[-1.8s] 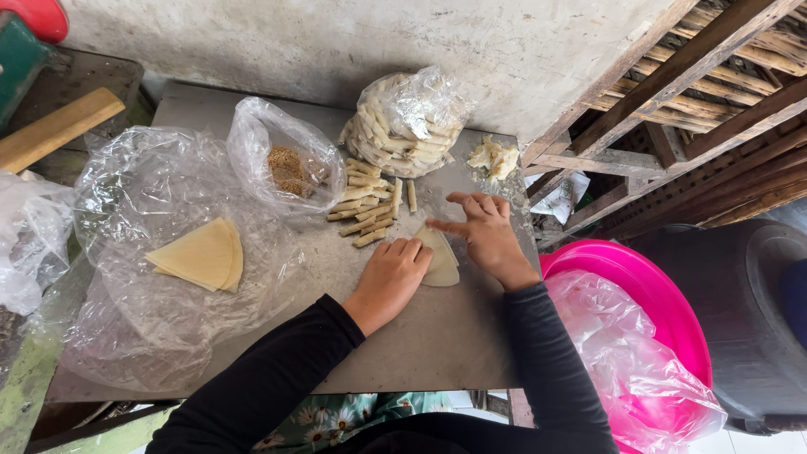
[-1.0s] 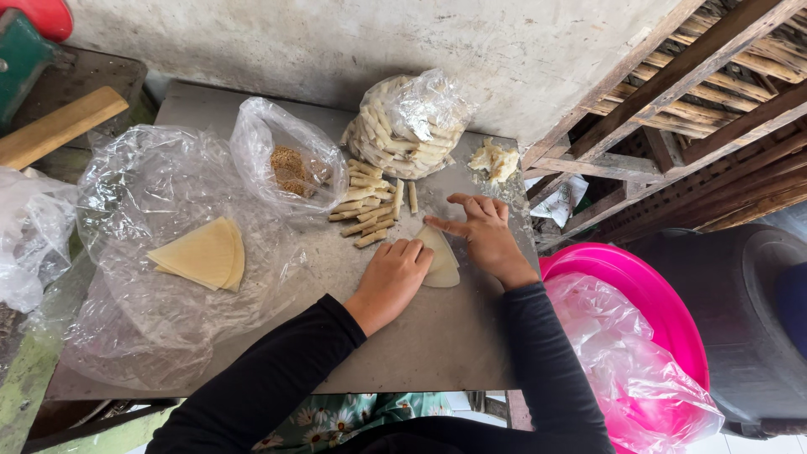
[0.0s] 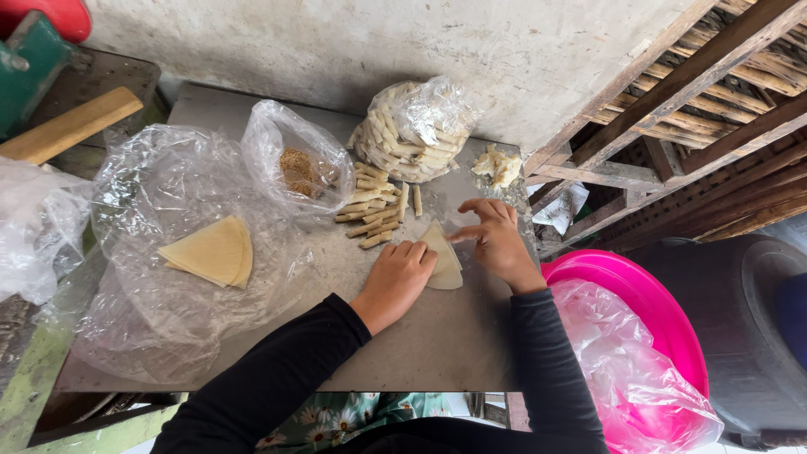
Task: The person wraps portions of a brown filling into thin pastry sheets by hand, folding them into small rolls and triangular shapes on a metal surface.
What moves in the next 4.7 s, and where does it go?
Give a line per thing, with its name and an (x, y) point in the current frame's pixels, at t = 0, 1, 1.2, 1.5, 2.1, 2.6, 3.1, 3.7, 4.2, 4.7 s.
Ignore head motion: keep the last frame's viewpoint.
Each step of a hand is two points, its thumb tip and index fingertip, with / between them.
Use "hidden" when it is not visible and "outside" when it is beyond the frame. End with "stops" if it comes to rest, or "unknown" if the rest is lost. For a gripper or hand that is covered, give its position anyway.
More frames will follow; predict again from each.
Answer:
small clear plastic spoon: hidden (315, 180) (316, 180) (313, 180) (338, 177) (458, 251) (453, 274) (471, 263) (330, 183) (325, 183)
left hand: (417, 271)/(427, 259) (414, 267)/(412, 268) (415, 267)/(413, 271) (413, 267)/(412, 271) (412, 264)/(412, 236) (418, 271)/(409, 239) (417, 272)/(409, 238) (415, 268)/(413, 238) (420, 266)/(411, 262) (426, 264)/(429, 241)
right hand: (484, 240)/(449, 236) (323, 178)/(318, 171) (325, 173)/(324, 171) (321, 183)/(319, 178) (359, 184)/(357, 180) (479, 269)/(474, 261) (482, 287)/(473, 278) (499, 282)/(494, 272) (339, 187)/(346, 184) (464, 220)/(463, 212)

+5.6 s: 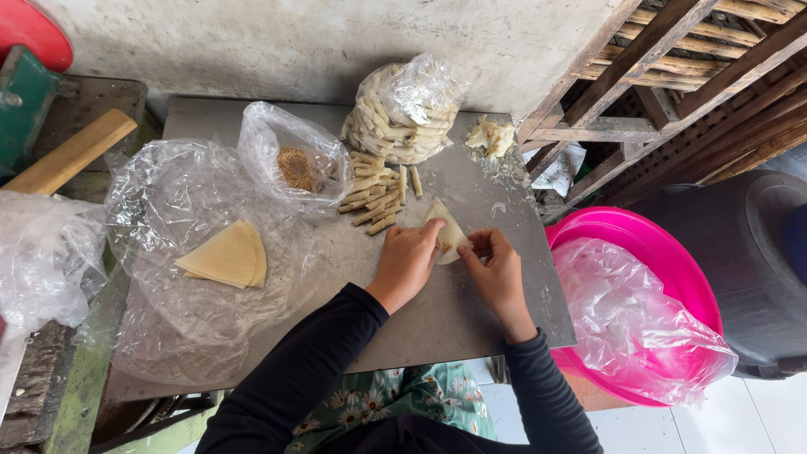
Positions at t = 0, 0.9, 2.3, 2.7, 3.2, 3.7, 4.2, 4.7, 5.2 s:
triangular pastry sheet: (448, 235) (441, 233) (439, 228) (442, 230) (445, 226) (437, 220) (439, 224) (439, 226) (436, 219)
left hand: (437, 246)/(443, 225) (430, 262)/(448, 231) (434, 241)/(434, 218) (434, 238)/(443, 219) (437, 233)/(443, 215) (431, 229)/(431, 212) (433, 226)/(434, 214) (432, 225)/(435, 213) (432, 217)/(433, 209)
right hand: (462, 248)/(471, 239) (449, 263)/(441, 251) (448, 243)/(453, 238) (452, 245)/(452, 237) (451, 236)/(451, 231) (447, 231)/(452, 227) (446, 231)/(449, 225) (447, 232)/(448, 224) (445, 225)/(445, 218)

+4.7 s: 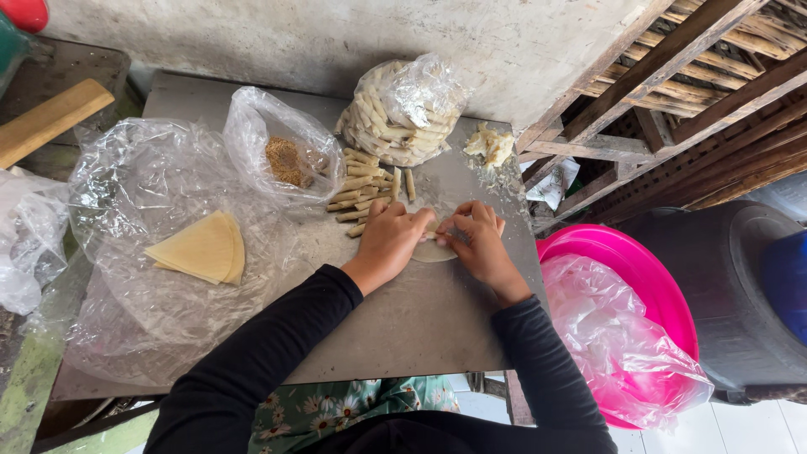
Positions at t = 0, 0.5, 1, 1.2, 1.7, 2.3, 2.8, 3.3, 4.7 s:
triangular pastry sheet: (431, 233) (428, 225) (427, 225) (428, 226) (426, 223) (427, 224) (377, 183) hidden hidden
left hand: (424, 232)/(428, 220) (425, 224)/(427, 216) (424, 222)/(427, 213) (420, 223)/(430, 213) (425, 222)/(428, 217) (423, 226)/(429, 213) (378, 193)/(371, 168) (418, 248)/(412, 237) (403, 241)/(398, 248)
right hand: (439, 241)/(441, 232) (437, 233)/(438, 225) (434, 228)/(437, 223) (436, 233)/(437, 226) (434, 227)/(435, 222) (436, 226)/(438, 217) (448, 217)/(451, 214) (397, 183)/(398, 170) (316, 174)/(320, 174)

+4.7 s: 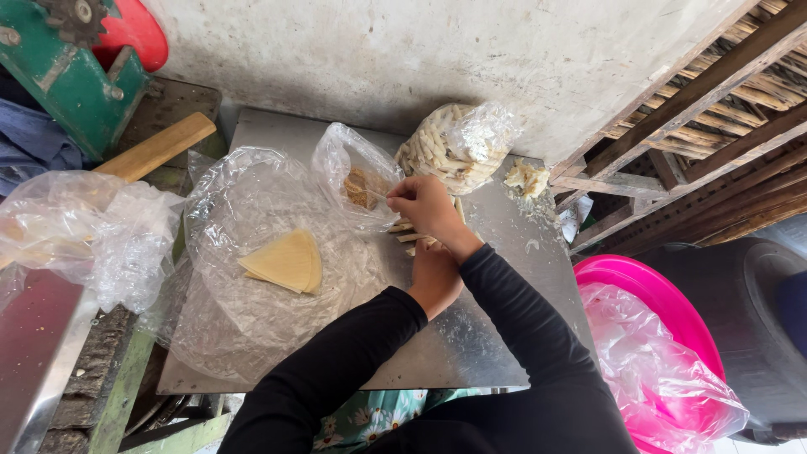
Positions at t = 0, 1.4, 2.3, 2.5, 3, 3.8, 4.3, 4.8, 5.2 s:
small clear plastic spoon: (375, 192) (505, 273) (421, 209) (382, 192) (382, 198) (382, 198) hidden hidden hidden
left hand: (459, 263)/(453, 270) (466, 272)/(469, 249) (473, 267)/(473, 261) (471, 267)/(474, 261) (479, 267)/(487, 241) stops
right hand: (390, 201)/(392, 200) (541, 284)/(532, 275) (441, 218)/(443, 212) (395, 189)/(402, 177) (509, 247)/(512, 241) (501, 276)/(507, 271) (497, 275)/(508, 270) (494, 273)/(506, 274) (488, 274)/(493, 264)

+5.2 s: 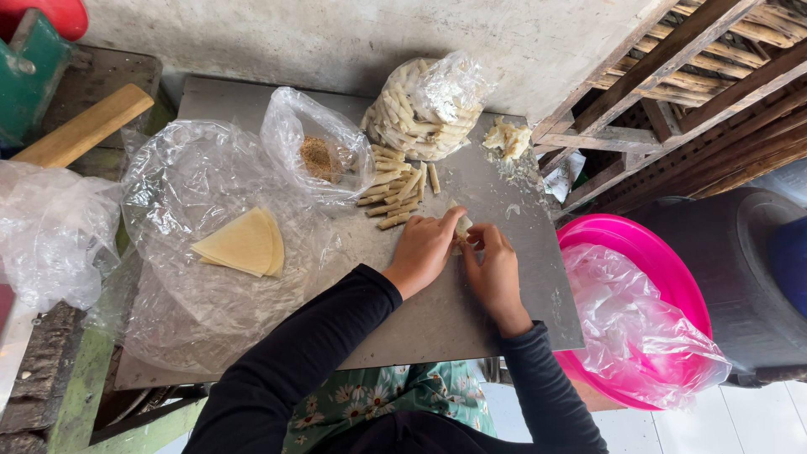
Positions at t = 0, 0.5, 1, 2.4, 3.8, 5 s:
left hand: (451, 237)/(462, 211) (458, 244)/(468, 208) (455, 233)/(465, 210) (455, 226)/(463, 199) (456, 214)/(464, 195) (454, 226)/(457, 201)
right hand: (465, 244)/(471, 233) (468, 250)/(461, 238) (466, 249)/(465, 237) (463, 234)/(467, 226) (464, 220)/(467, 215) (463, 226)/(466, 221)

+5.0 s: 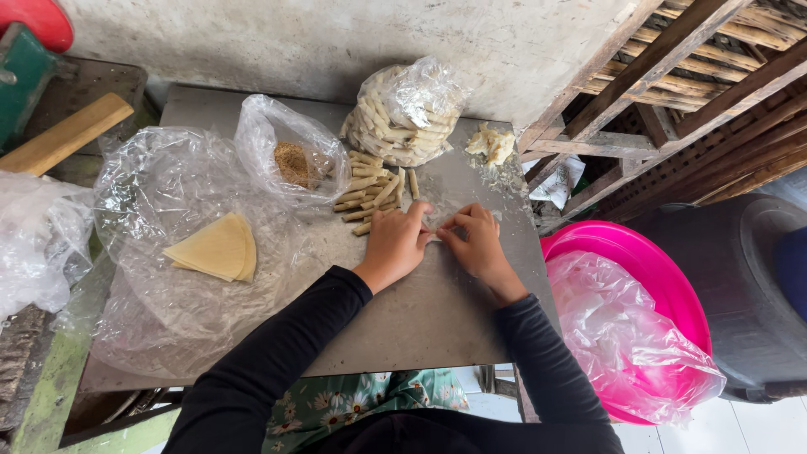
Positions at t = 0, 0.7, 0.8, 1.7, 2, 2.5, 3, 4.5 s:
triangular pastry sheet: (431, 232) (424, 207) (405, 186) (387, 194) (387, 194) (387, 194) (387, 194) hidden
stack of triangular pastry sheets: (218, 248) (218, 248) (218, 248) (218, 248) (218, 253) (217, 254) (273, 222) (417, 220)
left hand: (429, 234)/(430, 209) (415, 206)/(416, 181) (398, 189)/(394, 163) (249, 244)/(221, 217) (238, 265)/(216, 237) (239, 262)/(215, 238) (261, 237)/(252, 210) (398, 204)/(422, 206)
right hand: (439, 234)/(443, 229) (448, 198)/(455, 199) (453, 198)/(459, 200) (448, 211)/(454, 211) (448, 212)/(454, 214) (448, 214)/(454, 214) (451, 214)/(455, 212) (432, 245)/(432, 216)

